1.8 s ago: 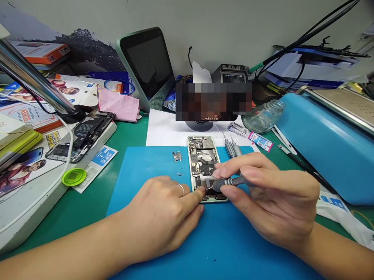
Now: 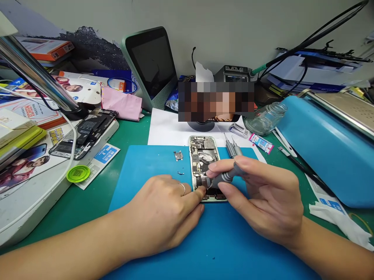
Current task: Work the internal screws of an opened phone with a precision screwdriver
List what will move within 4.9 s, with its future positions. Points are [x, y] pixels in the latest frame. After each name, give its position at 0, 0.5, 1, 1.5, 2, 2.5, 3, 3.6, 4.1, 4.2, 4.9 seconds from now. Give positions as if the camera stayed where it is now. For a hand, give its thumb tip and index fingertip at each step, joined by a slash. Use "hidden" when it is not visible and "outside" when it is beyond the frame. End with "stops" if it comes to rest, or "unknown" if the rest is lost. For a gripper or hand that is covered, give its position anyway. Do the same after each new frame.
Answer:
right hand: [224, 187]/[237, 164] [225, 186]/[236, 155] [221, 191]/[235, 172] [223, 186]/[237, 167] [225, 190]/[239, 166] [225, 194]/[237, 167] [223, 188]/[240, 160] [222, 188]/[238, 161] [221, 189]/[238, 165] [220, 189]/[236, 164] [223, 192]/[235, 169]

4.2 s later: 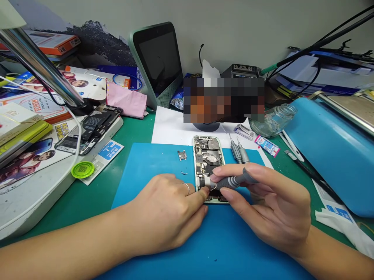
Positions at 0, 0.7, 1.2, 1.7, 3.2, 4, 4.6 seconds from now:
gray precision screwdriver: [233, 182] [229, 185] [230, 187] [230, 186] [246, 175] stops
right hand: [225, 191]/[247, 167] [227, 195]/[245, 173] [227, 195]/[245, 182] [230, 196]/[246, 173] [237, 182]/[261, 154] [235, 182]/[254, 154] [237, 182]/[257, 154]

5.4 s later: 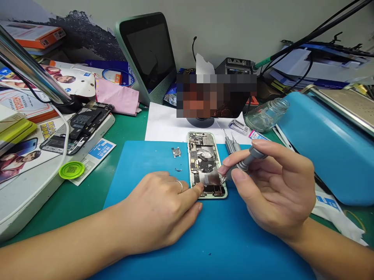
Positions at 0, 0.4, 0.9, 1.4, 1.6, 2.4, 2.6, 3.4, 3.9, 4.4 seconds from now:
gray precision screwdriver: [241, 165] [286, 167] [288, 178] [261, 174] [257, 174] [257, 179] [256, 179] [257, 182] [253, 179] [255, 178]
left hand: [200, 206]/[204, 191] [203, 207]/[206, 196] [226, 202]/[222, 188] [221, 198]/[220, 191] [221, 197]/[220, 191] [222, 196]/[217, 195] stops
right hand: [235, 173]/[258, 143] [262, 170]/[323, 133] [264, 186]/[349, 158] [246, 182]/[282, 155] [246, 181]/[279, 154] [244, 186]/[279, 164] [242, 186]/[282, 166] [249, 186]/[281, 169] [242, 187]/[272, 165] [246, 184]/[278, 163]

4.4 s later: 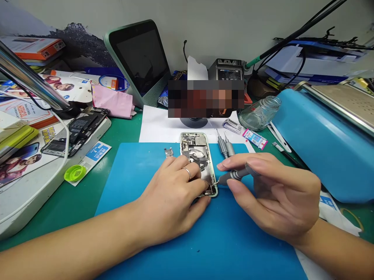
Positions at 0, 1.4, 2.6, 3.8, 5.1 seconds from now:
left hand: [209, 193]/[205, 193] [206, 187]/[204, 194] [206, 187]/[206, 193] [206, 187]/[208, 191] [210, 192]/[209, 189]
right hand: [232, 181]/[247, 158] [224, 185]/[237, 162] [226, 180]/[238, 152] [231, 181]/[254, 151] [232, 179]/[256, 147]

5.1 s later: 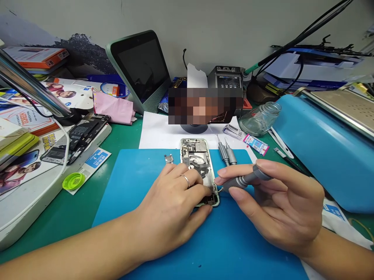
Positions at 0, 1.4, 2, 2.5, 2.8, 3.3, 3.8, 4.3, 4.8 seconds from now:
gray precision screwdriver: [241, 181] [245, 181] [244, 181] [299, 188] [261, 201] [256, 202] [232, 163] [229, 157] [223, 160]
small black phone speaker module: [209, 199] [207, 198] [205, 200] [211, 178] [216, 184] [216, 186] [220, 168] [220, 165] [219, 170]
left hand: [211, 202]/[210, 198] [204, 200]/[214, 196] [205, 201]/[210, 203] [202, 179]/[203, 175] [206, 184]/[208, 182] [208, 189]/[212, 182] [200, 184]/[208, 183] [204, 185]/[210, 186] [205, 188]/[211, 193]
right hand: [233, 189]/[256, 159] [236, 187]/[262, 160] [236, 188]/[262, 159] [269, 182]/[305, 150] [230, 190]/[232, 190] [231, 185]/[227, 189] [230, 161]/[224, 164] [229, 157]/[229, 168] [229, 158]/[221, 165]

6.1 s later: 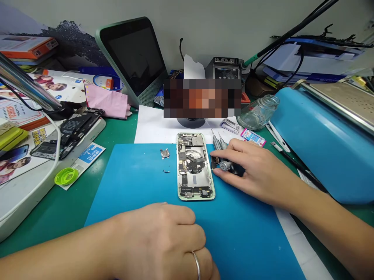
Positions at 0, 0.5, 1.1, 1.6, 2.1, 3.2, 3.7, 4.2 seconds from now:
gray precision screwdriver: [224, 163] [227, 164] [228, 165] [297, 172] [303, 152] [237, 146] [233, 147] [244, 136]
left hand: [205, 243]/[192, 267] [219, 267]/[196, 255] [224, 263]/[201, 254] [201, 194]/[196, 200] [209, 206]/[189, 200] [208, 199]/[182, 182] [208, 195]/[184, 183] [208, 195]/[184, 183]
right hand: [217, 167]/[210, 155] [217, 167]/[213, 152] [215, 170]/[211, 155] [267, 148]/[252, 158] [298, 138]/[248, 139] [249, 146]/[224, 137] [238, 142]/[222, 138] [244, 136]/[232, 127]

